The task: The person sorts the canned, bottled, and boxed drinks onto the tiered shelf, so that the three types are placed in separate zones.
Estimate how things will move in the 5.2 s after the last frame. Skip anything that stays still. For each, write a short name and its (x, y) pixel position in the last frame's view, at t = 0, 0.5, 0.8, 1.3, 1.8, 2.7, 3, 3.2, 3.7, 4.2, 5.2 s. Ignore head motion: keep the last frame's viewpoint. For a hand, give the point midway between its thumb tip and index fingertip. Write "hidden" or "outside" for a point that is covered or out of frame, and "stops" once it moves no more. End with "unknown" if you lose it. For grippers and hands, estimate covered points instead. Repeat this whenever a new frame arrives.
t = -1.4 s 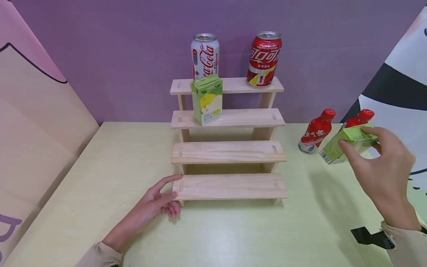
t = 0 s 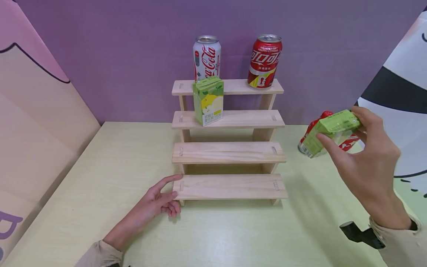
green pear juice box: (331, 133) (312, 119) (297, 106) (271, 98) (261, 101) (264, 101) stops
right hand: (337, 125) (313, 113) (298, 99) (273, 86) (263, 92) (275, 108) (283, 118) (290, 119) (308, 118) (323, 119) (320, 125)

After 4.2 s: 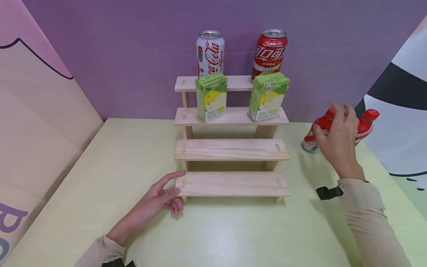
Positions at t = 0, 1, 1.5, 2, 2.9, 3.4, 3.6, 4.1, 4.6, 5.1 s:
small red drink bottle: (318, 131) (318, 130) (318, 130) (318, 131) (324, 128) (323, 124) (321, 121) (310, 117) (286, 118) (251, 123)
right hand: (328, 116) (325, 122) (324, 123) (323, 123) (327, 122) (326, 119) (325, 117) (315, 116) (292, 116) (259, 120)

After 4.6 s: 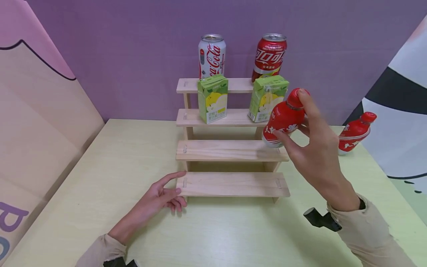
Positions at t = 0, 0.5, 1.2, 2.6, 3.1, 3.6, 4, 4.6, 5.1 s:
small red drink bottle: (285, 119) (252, 123) (224, 127) (213, 127) stops
right hand: (291, 117) (259, 121) (229, 123) (225, 124) (247, 127) (277, 124) (312, 109) (347, 106) (368, 113)

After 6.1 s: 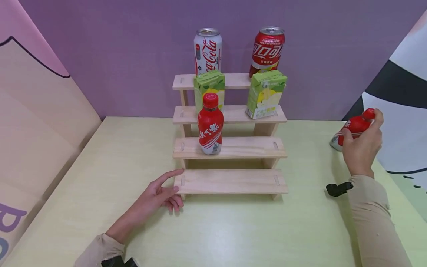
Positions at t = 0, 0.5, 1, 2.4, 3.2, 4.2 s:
small red drink bottle: (352, 129) (349, 129) (345, 131) (325, 114) (314, 117) (271, 128)
right hand: (361, 119) (359, 118) (355, 118) (334, 102) (323, 102) (281, 118)

